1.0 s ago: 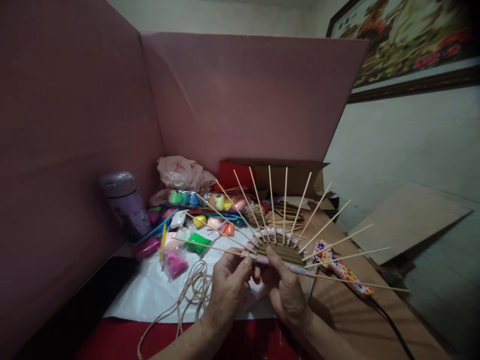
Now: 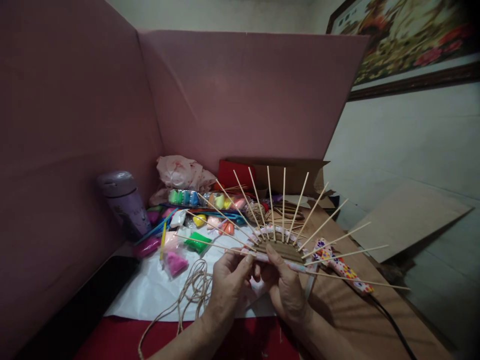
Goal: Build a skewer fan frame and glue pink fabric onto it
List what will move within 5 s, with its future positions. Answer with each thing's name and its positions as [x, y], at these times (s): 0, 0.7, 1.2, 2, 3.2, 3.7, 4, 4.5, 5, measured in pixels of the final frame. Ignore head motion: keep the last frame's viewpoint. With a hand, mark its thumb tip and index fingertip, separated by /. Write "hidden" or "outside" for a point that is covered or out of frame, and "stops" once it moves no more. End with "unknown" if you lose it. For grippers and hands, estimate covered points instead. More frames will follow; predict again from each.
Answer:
cardboard and skewer fan frame: [278, 248] [278, 248] [278, 248] [277, 249] [261, 238] [251, 241] [248, 245] [219, 228] [218, 226]
left hand: [259, 255]/[257, 260] [259, 254]/[255, 260] [255, 253]/[252, 257] [252, 255]/[249, 261] [260, 258]/[259, 254] [249, 254]/[254, 265] [252, 257]/[254, 277] [227, 239]/[227, 242] [223, 237]/[225, 240]
right hand: [269, 247]/[262, 260] [267, 249]/[262, 259] [268, 248]/[262, 255] [267, 249]/[258, 270] [270, 247]/[260, 253] [263, 252]/[259, 257] [259, 258]/[254, 259] [263, 253]/[259, 250] [263, 277]/[262, 262]

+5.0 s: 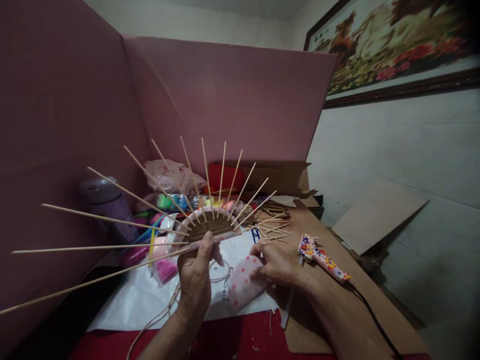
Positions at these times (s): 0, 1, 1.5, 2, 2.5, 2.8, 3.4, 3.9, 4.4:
cardboard and skewer fan frame: [208, 227] [221, 233] [209, 226] [198, 223] [179, 200] [194, 214] [204, 224] [205, 226] [211, 230]
pink dotted fabric semicircle: [247, 280] [255, 270] [247, 267] [235, 279] stops
floral hot glue gun: [319, 256] [319, 256] [319, 256] [319, 256] [319, 256] [319, 256] [309, 250] [312, 250] [356, 245]
jute twine: [171, 303] [171, 303] [171, 303] [198, 319] [176, 320] [161, 346] [162, 287] stops
left hand: [213, 237]/[215, 241] [224, 242]/[233, 246] [216, 236]/[221, 234] [206, 230]/[214, 228] [190, 208]/[198, 205] [201, 222]/[208, 223] [209, 233]/[215, 232] [212, 236]/[218, 235] [215, 239]/[222, 237]
right hand: [253, 275]/[252, 261] [267, 253]/[260, 249] [257, 259]/[251, 254] [217, 331]/[212, 317] [190, 287]/[188, 286] [204, 296]/[196, 285] [315, 261]/[307, 249] [317, 258]/[312, 244] [344, 256]/[339, 255]

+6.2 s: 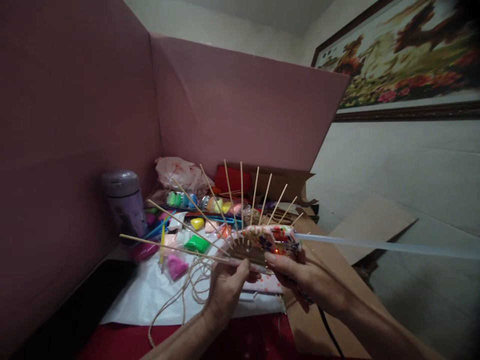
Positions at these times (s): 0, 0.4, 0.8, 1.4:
floral hot glue gun: [277, 241] [276, 239] [277, 238] [287, 239]
left hand: [250, 257]/[252, 251] [250, 258]/[252, 251] [250, 258]/[256, 260] [253, 257]/[259, 267]

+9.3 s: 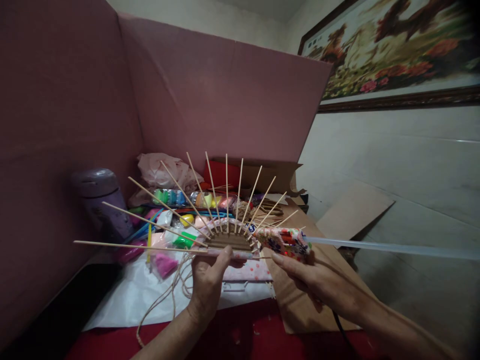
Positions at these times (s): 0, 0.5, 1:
right hand: [275, 252]/[269, 264] [275, 255]/[289, 276] [274, 252]/[292, 278]

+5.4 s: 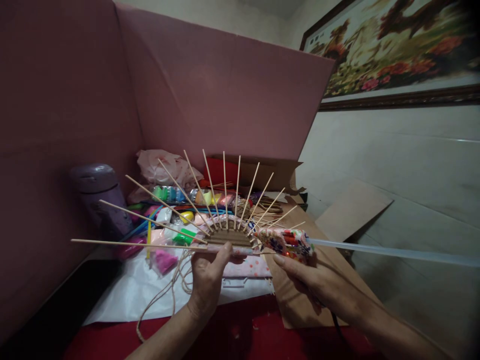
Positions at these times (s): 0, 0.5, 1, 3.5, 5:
floral hot glue gun: [289, 244] [291, 248] [294, 254] [297, 247] hidden
right hand: [278, 251]/[288, 280] [280, 257]/[294, 288] [282, 263]/[284, 286] [280, 257]/[286, 281] unknown

